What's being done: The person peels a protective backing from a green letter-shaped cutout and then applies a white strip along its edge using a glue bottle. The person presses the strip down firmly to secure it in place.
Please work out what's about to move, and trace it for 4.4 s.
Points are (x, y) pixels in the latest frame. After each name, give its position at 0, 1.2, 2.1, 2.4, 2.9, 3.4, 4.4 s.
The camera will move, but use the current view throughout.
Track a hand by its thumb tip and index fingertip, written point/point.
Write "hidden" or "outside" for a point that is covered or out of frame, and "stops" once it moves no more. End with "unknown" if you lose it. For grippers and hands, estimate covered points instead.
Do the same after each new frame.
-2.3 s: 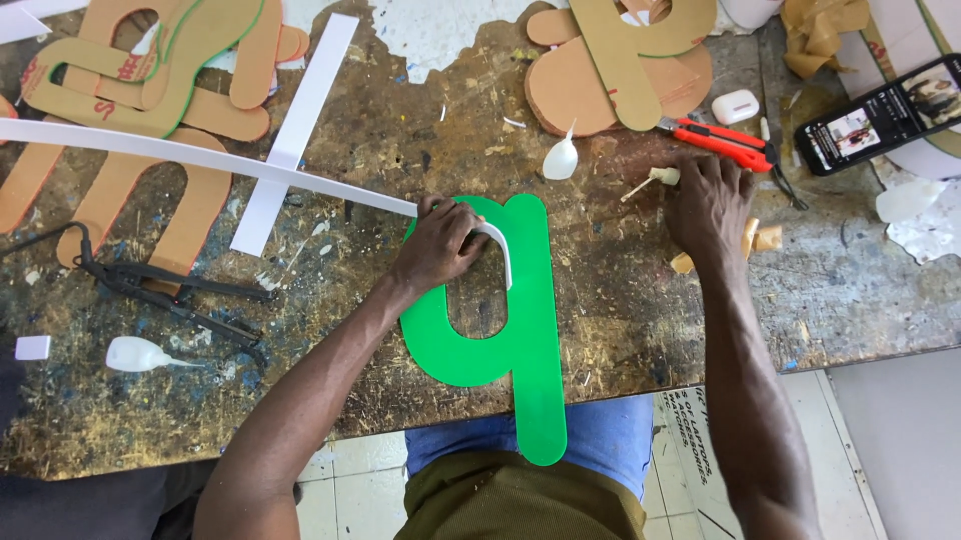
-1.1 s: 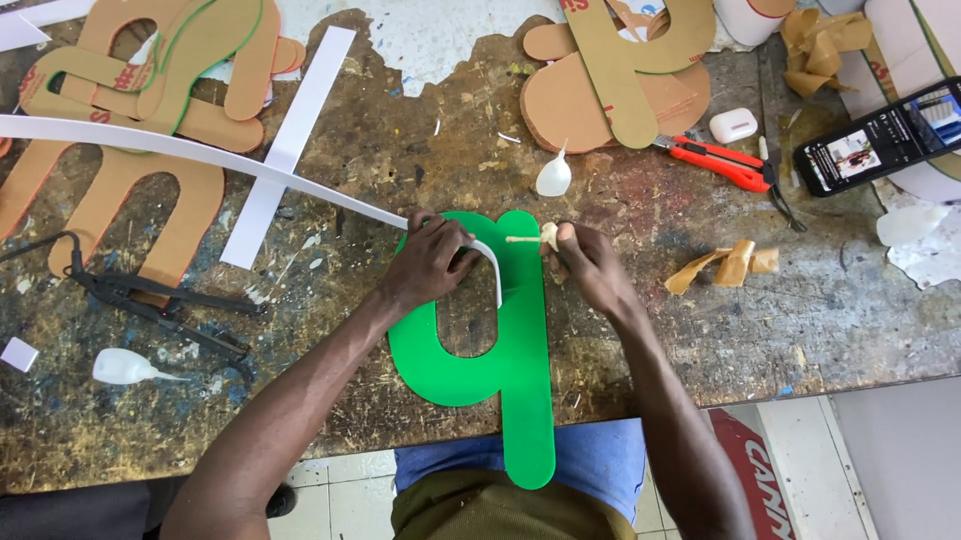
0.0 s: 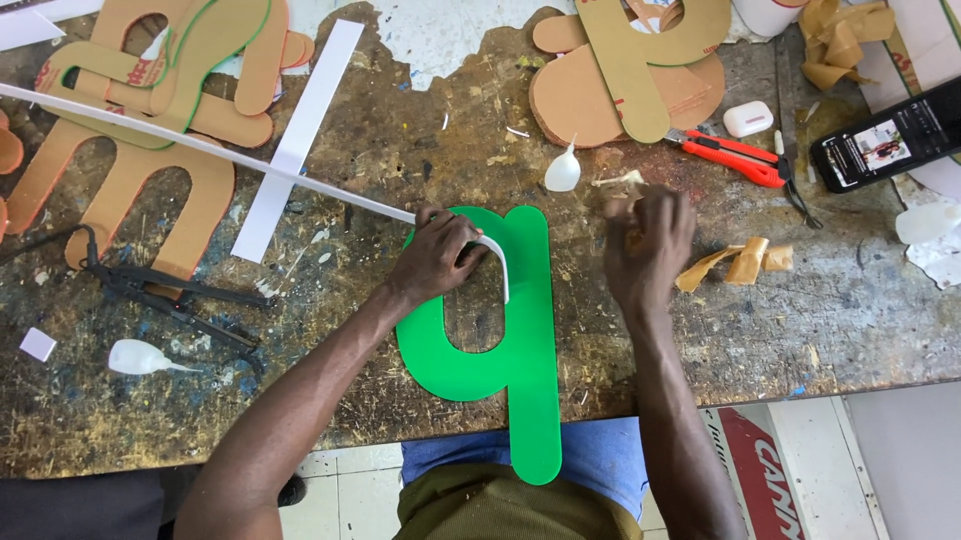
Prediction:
green letter-shaped cutout: (524, 339) (528, 338) (488, 348) (484, 346) (481, 341) (475, 339) (474, 335)
long white edging strip: (278, 172) (310, 159) (298, 157) (305, 160) (311, 167) (306, 166) (316, 163)
brown spray bottle with long nozzle: (643, 207) (700, 200) stops
left hand: (486, 247)/(475, 241) (518, 248)/(508, 238) (507, 247)/(494, 219) (505, 252)/(494, 229) (498, 239)/(483, 240) stops
right hand: (625, 210)/(631, 195) (530, 242)/(535, 243) (525, 259)/(529, 271) (517, 248)/(527, 261) (516, 244)/(531, 264) (518, 244)/(528, 265) (517, 241)/(520, 252)

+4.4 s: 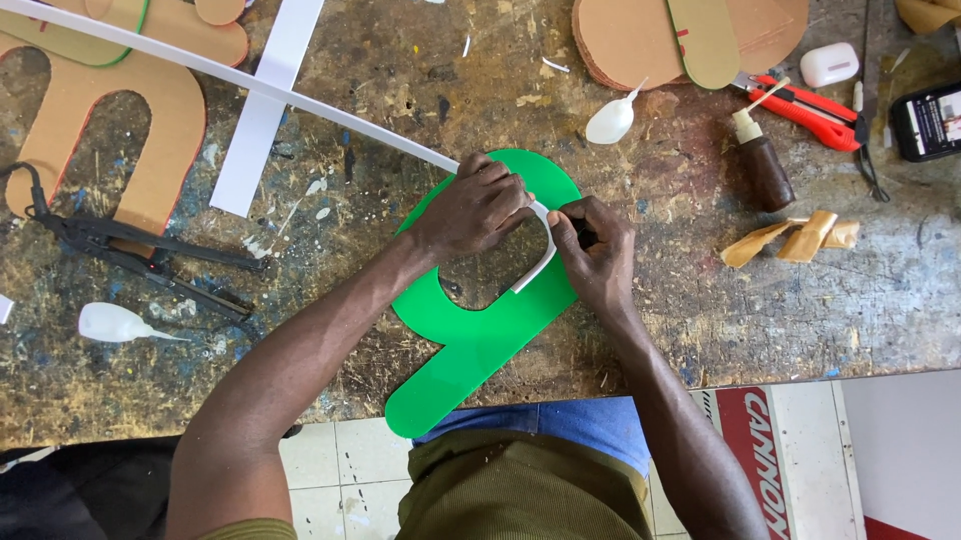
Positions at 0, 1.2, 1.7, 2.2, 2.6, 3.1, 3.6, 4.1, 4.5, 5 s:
green letter-shaped cutout: (499, 316) (501, 304) (510, 284) (516, 273) (515, 277) (514, 277) (511, 290) (503, 305) (497, 312) (528, 326)
long white edging strip: (308, 104) (369, 114) (403, 125) (419, 125) (419, 129) (417, 127) (404, 123) (344, 104) (301, 99) (341, 93)
small white glue bottle: (610, 121) (635, 138) (596, 163) (595, 156) (598, 158) (598, 167) (636, 128) (634, 113) stops
left hand: (534, 208)/(512, 213) (523, 211)/(512, 215) (524, 210)/(515, 215) (518, 202)/(524, 210) (518, 209)/(523, 204) (520, 205)/(523, 202) (522, 207)/(517, 208) (531, 203)/(516, 198) (531, 207)/(518, 208) (582, 235)/(567, 231)
right hand: (553, 210)/(554, 222) (618, 146)/(638, 124) (580, 165)/(591, 149) (583, 155)/(590, 141) (582, 157)/(589, 150) (583, 169)/(588, 157) (618, 140)/(653, 106) (621, 127)/(649, 116) (637, 187)/(656, 168) (589, 235)/(589, 225)

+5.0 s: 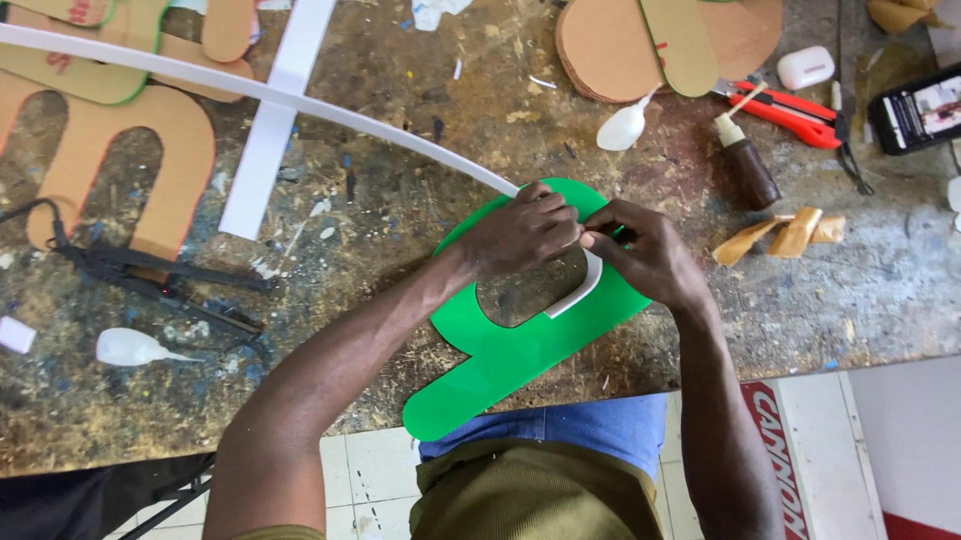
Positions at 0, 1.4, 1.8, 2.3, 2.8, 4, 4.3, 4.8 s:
long white edging strip: (342, 117) (375, 121) (368, 130) (372, 115) (369, 120) (370, 141) (360, 176) (353, 181)
left hand: (578, 240)/(563, 237) (565, 231)/(564, 215) (572, 237)/(561, 229) (575, 240)/(567, 234) (567, 243)/(566, 236) (560, 243)/(562, 225) (555, 250)/(564, 238) (556, 243)/(568, 239)
right hand: (584, 240)/(583, 230) (607, 250)/(610, 245) (603, 265)/(604, 263) (602, 247)/(605, 262) (598, 248)/(605, 260) stops

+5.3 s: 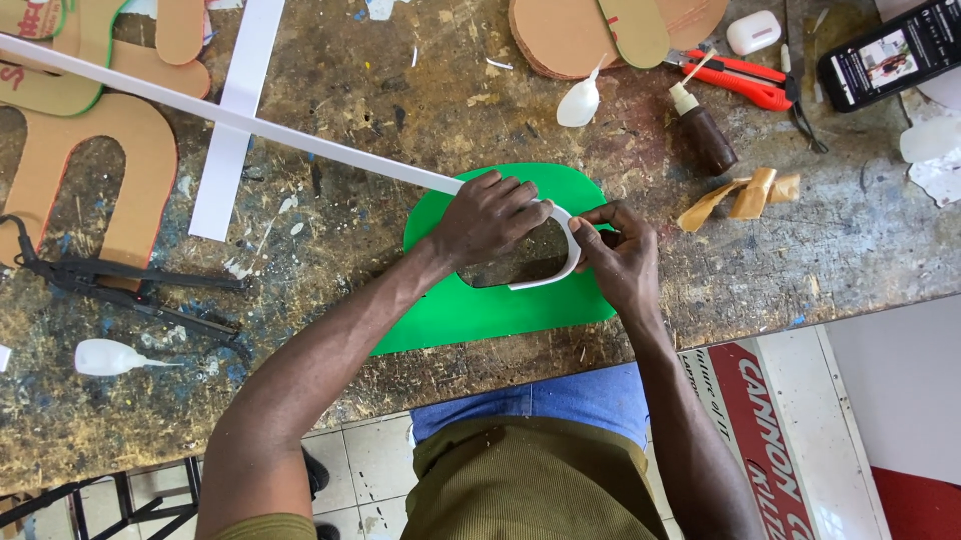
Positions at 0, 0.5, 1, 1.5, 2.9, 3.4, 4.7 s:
green letter-shaped cutout: (495, 301) (494, 301) (494, 301) (495, 299) (506, 261) stops
long white edging strip: (323, 148) (326, 158) (318, 158) (330, 159) (388, 151) stops
small white glue bottle: (578, 104) (578, 104) (578, 104) (578, 104) (591, 141) (588, 141) (599, 130)
right hand: (573, 222)/(580, 223) (573, 221)/(580, 222) (574, 222)/(580, 223) (571, 224)/(571, 230) (569, 145)/(577, 130) (570, 145)/(575, 130) (586, 133)/(596, 115)

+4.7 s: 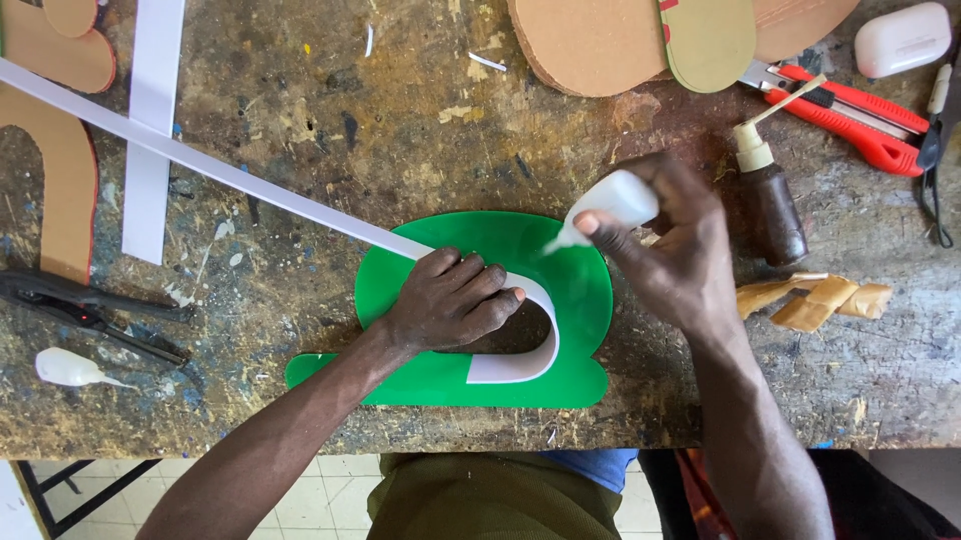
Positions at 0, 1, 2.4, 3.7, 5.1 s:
green letter-shaped cutout: (459, 368) (450, 388) (447, 386) (447, 385) (422, 381)
long white edging strip: (308, 208) (213, 213) (195, 213) (194, 238) (148, 231)
small white glue bottle: (611, 206) (601, 151) stops
left hand: (522, 298)/(510, 300) (517, 297)/(500, 303) (518, 305)/(507, 304) (481, 298)/(477, 302) (484, 308)/(465, 319)
right hand: (587, 220)/(611, 182) (592, 200)/(629, 146) (533, 317)/(547, 309) (532, 297)/(560, 313) (539, 312)/(557, 304)

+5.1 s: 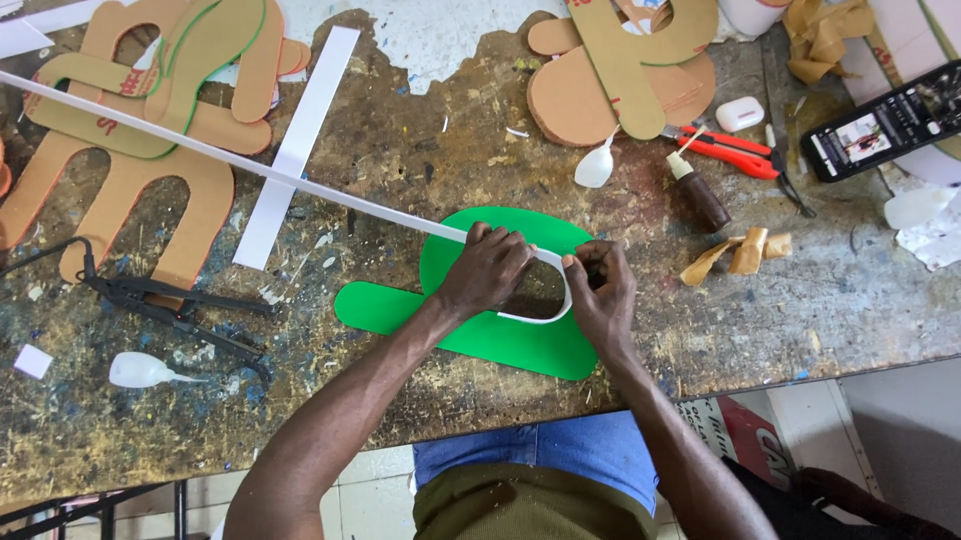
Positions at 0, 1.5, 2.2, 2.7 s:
long white edging strip: (323, 192) (336, 192) (356, 190) (363, 189)
small white glue bottle: (595, 166) (595, 166) (632, 177) (595, 196)
right hand: (572, 254)/(582, 251) (594, 185)/(620, 164) (622, 173)/(631, 164) (583, 198)/(591, 189)

